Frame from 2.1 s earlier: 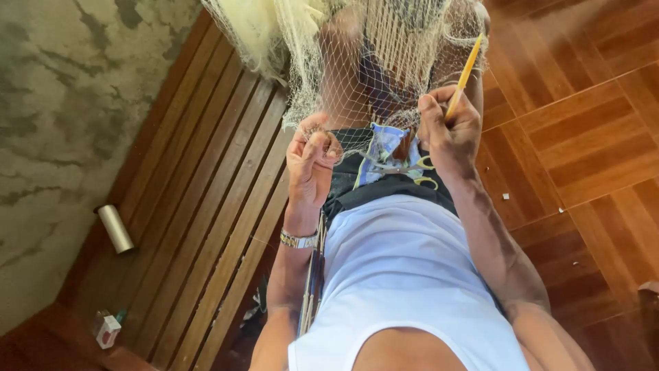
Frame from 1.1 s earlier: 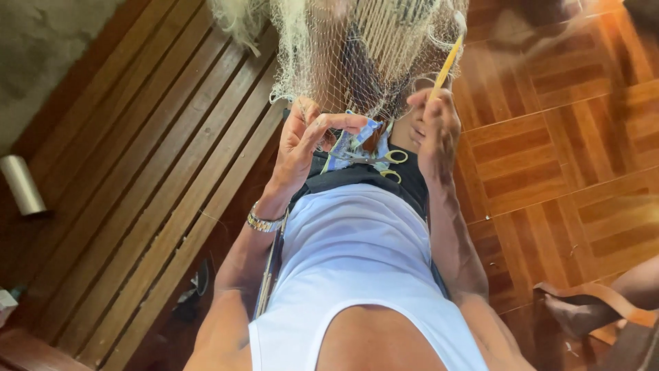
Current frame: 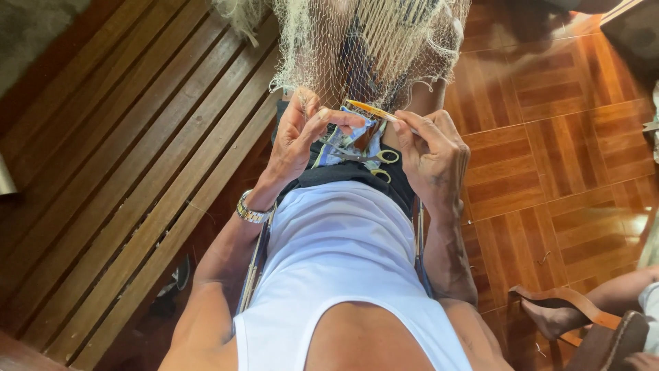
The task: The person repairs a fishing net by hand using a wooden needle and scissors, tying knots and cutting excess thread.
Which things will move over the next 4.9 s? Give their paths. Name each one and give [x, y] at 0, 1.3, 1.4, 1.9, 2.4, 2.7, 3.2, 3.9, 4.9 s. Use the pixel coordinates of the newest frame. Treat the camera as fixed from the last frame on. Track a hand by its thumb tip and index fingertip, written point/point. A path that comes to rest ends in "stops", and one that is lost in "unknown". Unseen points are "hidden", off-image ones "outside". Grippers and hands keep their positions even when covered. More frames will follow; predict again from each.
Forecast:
yellow wooden netting needle: [383, 114] [340, 100] [341, 103] [353, 100] [365, 97] [348, 83] [339, 87] [323, 123] [299, 103]
white mesh fishing net: [355, 46] [357, 41] [361, 42] [371, 45] [370, 45] [364, 50] [364, 53] [365, 47] [355, 70]
left hand: [326, 112]/[313, 116] [287, 87]/[300, 73] [280, 89]/[277, 75] [355, 96]/[329, 101] [357, 95]/[348, 95] [343, 86]/[343, 81] [332, 96]/[338, 77] [331, 133]/[338, 125] [330, 106]/[329, 112]
right hand: [397, 121]/[395, 114] [358, 100]/[347, 89] [360, 100]/[348, 91] [359, 106]/[343, 102] [357, 107]/[360, 63] [375, 110]/[390, 71] [372, 132]/[367, 132] [371, 123]/[364, 124] [377, 143]/[374, 149]

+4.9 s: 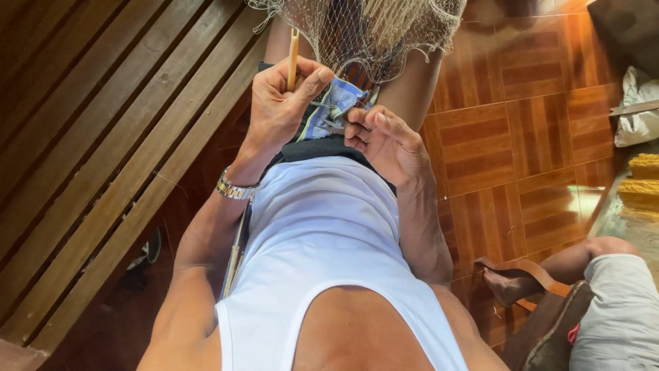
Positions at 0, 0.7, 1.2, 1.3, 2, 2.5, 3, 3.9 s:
yellow wooden netting needle: [292, 68] [285, 70] [287, 80] [278, 80] [321, 109] [303, 106] [300, 115] [321, 125]
white mesh fishing net: [358, 33] [361, 36] [363, 33] [363, 33] [366, 37] [360, 38] [356, 39] [359, 50]
left hand: [328, 75]/[326, 81] [320, 72]/[320, 80] [306, 75]/[312, 65] [294, 77]/[309, 64] [355, 103]/[366, 96] [337, 97]/[341, 97] [331, 102]/[334, 102] [337, 109]/[337, 106]
right hand: [376, 120]/[373, 126] [386, 120]/[381, 125] [387, 121]/[383, 122] [384, 121]/[383, 123] [360, 112]/[359, 116] [369, 89]/[371, 95] [340, 84]/[341, 89] [353, 103]/[353, 108]

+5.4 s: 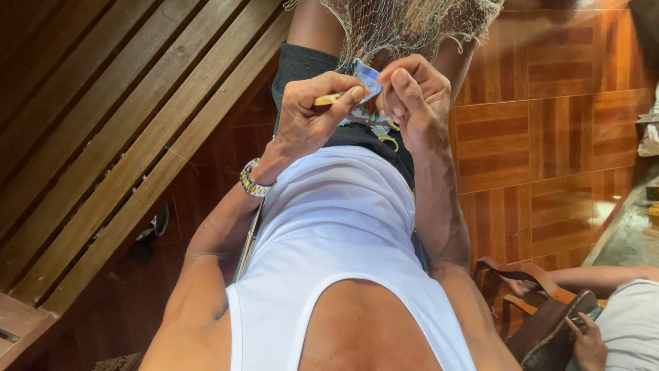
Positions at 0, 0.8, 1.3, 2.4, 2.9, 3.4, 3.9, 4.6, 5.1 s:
yellow wooden netting needle: [323, 100] [327, 98] [326, 108] [328, 119] [326, 133] [303, 140] [316, 157] [355, 133] [360, 129]
left hand: [357, 92]/[363, 93] [360, 97]/[362, 95] [364, 104]/[364, 105] [363, 109]/[362, 106] [348, 114]/[357, 88] [321, 122]/[343, 110] [316, 155]/[350, 147] [360, 136]/[369, 64] [366, 176]/[378, 76]
right hand: [398, 73]/[382, 82] [371, 95]/[360, 84] [393, 104]/[390, 105] [383, 110]/[384, 104] [378, 100]/[377, 100] [372, 60]/[373, 65] [390, 45]/[386, 55] [372, 157]/[358, 140] [377, 130]/[369, 125]

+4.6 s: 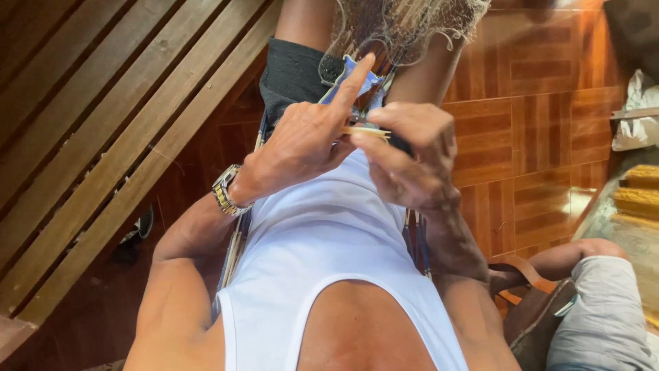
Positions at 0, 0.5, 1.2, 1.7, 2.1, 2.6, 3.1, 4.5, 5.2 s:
yellow wooden netting needle: [352, 130] [356, 126] [447, 147] [545, 74] [556, 114] [483, 143] [421, 130] [470, 99] [497, 134]
white mesh fishing net: [393, 25] [393, 25] outside outside outside outside outside outside outside
left hand: [355, 133]/[364, 60] [363, 173]/[374, 72] outside [311, 24]/[294, 32] [317, 54]/[305, 38] [353, 61]/[351, 41] [339, 45]/[341, 41] [322, 45]/[305, 54] [318, 63]/[307, 73]
right hand: [371, 153]/[357, 136] [374, 126]/[365, 122] [438, 147]/[414, 142] [516, 82]/[485, 62] [533, 128]/[492, 114] [456, 149]/[423, 138] [402, 142]/[375, 147] [455, 110]/[423, 114] [470, 129]/[470, 99]

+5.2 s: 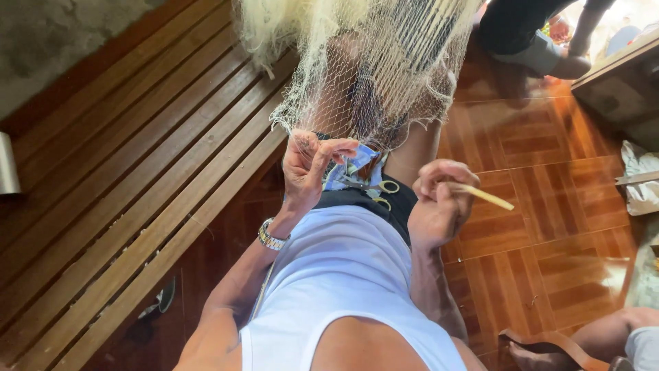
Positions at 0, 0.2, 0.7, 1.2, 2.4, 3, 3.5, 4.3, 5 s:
yellow wooden netting needle: [470, 190] [434, 198] [371, 173] [369, 170] [335, 171] [414, 143] [521, 174] [390, 215] [386, 172]
white mesh fishing net: [369, 67] [369, 69] [365, 74] [366, 88] [372, 76] [380, 81] [378, 96] [366, 97] [362, 93]
left hand: [326, 146]/[318, 153] [326, 146]/[317, 154] [328, 152]/[318, 158] [332, 157]/[327, 166] [334, 170]/[326, 169] [340, 176]/[327, 178] [342, 175]/[327, 182] [347, 167]/[327, 176] [347, 166]/[316, 183]
right hand: [448, 187]/[443, 165] [431, 204]/[404, 179] [372, 179]/[366, 166] [368, 175]/[362, 164] [339, 172]/[334, 159] [423, 147]/[414, 142] [528, 182]/[525, 167] [397, 217]/[390, 211] [396, 170]/[393, 174]

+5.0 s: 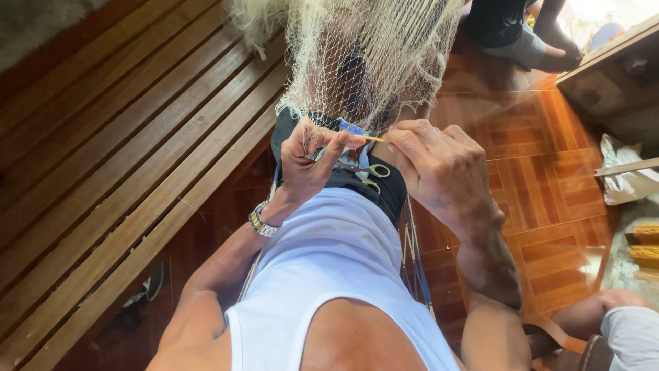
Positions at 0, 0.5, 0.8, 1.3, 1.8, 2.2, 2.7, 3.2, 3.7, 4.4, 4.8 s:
yellow wooden netting needle: [383, 140] [371, 135] [364, 140] [415, 149] [478, 181] [438, 136] [415, 150] [382, 196] [352, 214] [343, 212] [365, 185]
left hand: [344, 135]/[313, 153] [347, 139]/[349, 145] [342, 141]/[341, 150] [340, 137]/[351, 141] [335, 140]/[314, 152] [339, 139]/[316, 152] [340, 139]/[318, 152] [350, 139]/[346, 146] [350, 139]/[344, 151] [366, 150]/[362, 134] [341, 134]/[358, 135]
right hand: [393, 138]/[390, 142] [369, 138]/[360, 121] [363, 147]/[355, 125] [432, 163]/[411, 138] [486, 185]/[479, 175] [440, 147]/[427, 137] [421, 159]/[409, 152] [383, 198]/[367, 191] [355, 216]/[338, 213] [345, 213]/[330, 212] [372, 194]/[353, 182]

